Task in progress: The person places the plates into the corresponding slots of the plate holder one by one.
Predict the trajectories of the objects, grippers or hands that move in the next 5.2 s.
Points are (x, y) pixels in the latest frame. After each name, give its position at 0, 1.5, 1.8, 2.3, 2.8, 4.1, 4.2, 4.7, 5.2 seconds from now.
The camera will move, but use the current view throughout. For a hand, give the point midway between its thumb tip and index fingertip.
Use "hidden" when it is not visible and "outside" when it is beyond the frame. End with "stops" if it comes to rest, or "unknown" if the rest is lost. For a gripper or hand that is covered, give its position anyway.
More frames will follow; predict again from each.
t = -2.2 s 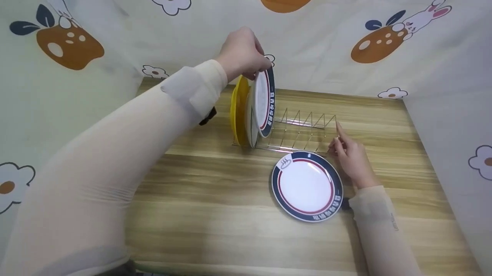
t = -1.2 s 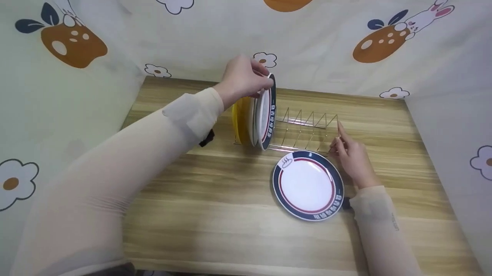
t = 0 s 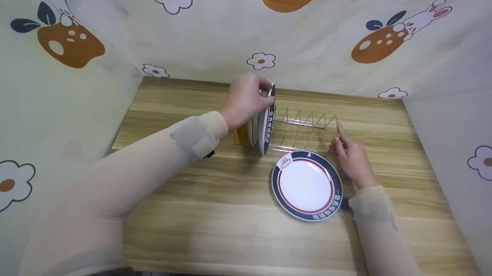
white plate with navy and red rim: (267, 120) (271, 104) stops
left hand: (270, 96) (265, 124) (267, 139) (269, 159) (270, 170) (277, 175) (276, 176) (278, 172) (284, 172)

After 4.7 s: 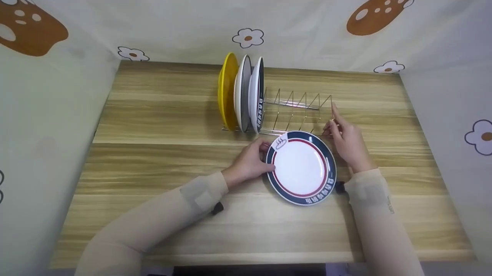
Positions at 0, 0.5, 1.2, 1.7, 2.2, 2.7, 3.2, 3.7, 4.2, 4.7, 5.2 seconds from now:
white plate with navy and red rim: (301, 168) (303, 168) (299, 162) (294, 146) (287, 118) (276, 93) (267, 86) (267, 93) (267, 91) (268, 96) (272, 105)
left hand: (271, 158) (277, 158) (280, 145) (276, 126) (268, 96) (258, 72) (254, 63) (258, 66) (260, 62) (263, 68) (273, 82)

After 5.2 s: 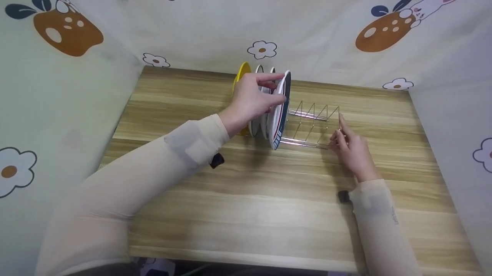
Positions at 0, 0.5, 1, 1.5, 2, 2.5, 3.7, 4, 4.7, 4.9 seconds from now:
white plate with navy and red rim: (281, 110) (281, 121) (282, 118) (281, 115) (282, 106) stops
left hand: (282, 89) (288, 103) (289, 99) (287, 96) (282, 97) (267, 106) (244, 136) (237, 136) (231, 126) (233, 125)
right hand: (335, 124) (335, 124) (335, 124) (335, 124) (335, 124) (336, 124) (335, 126) (336, 128) (340, 118) (340, 114)

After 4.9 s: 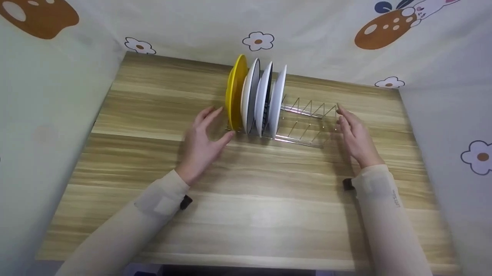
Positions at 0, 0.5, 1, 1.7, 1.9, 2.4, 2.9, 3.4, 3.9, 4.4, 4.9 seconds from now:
white plate with navy and red rim: (264, 99) (264, 98) (265, 98) (262, 98) (263, 98) (262, 96) (257, 95) (256, 93) (259, 91) (261, 89) (264, 86)
white plate with navy and red rim: (278, 101) (278, 101) (278, 102) (277, 105) (277, 106) (277, 107) (274, 107) (273, 108) (275, 109) stops
metal wire plate rack: (291, 124) (291, 124) (291, 125) (289, 131) (289, 134) (287, 137) (281, 139) (279, 141) (279, 143) (278, 145) (278, 147)
left hand: (226, 122) (226, 122) (225, 120) (219, 114) (219, 112) (218, 107) (215, 102) (215, 98) (220, 95) (223, 91) (226, 88)
right hand: (336, 112) (335, 111) (334, 114) (332, 125) (333, 129) (330, 137) (326, 145) (322, 153) (320, 160) (319, 166) (314, 172)

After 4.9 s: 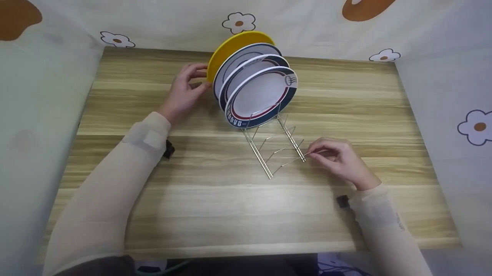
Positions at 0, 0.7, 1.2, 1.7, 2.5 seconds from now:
white plate with navy and red rim: (246, 71) (248, 68) (253, 70) (258, 71) (258, 73)
left hand: (209, 76) (211, 73) (216, 71) (220, 69) (217, 73)
right hand: (306, 157) (300, 163) (293, 171) (290, 176) (286, 180)

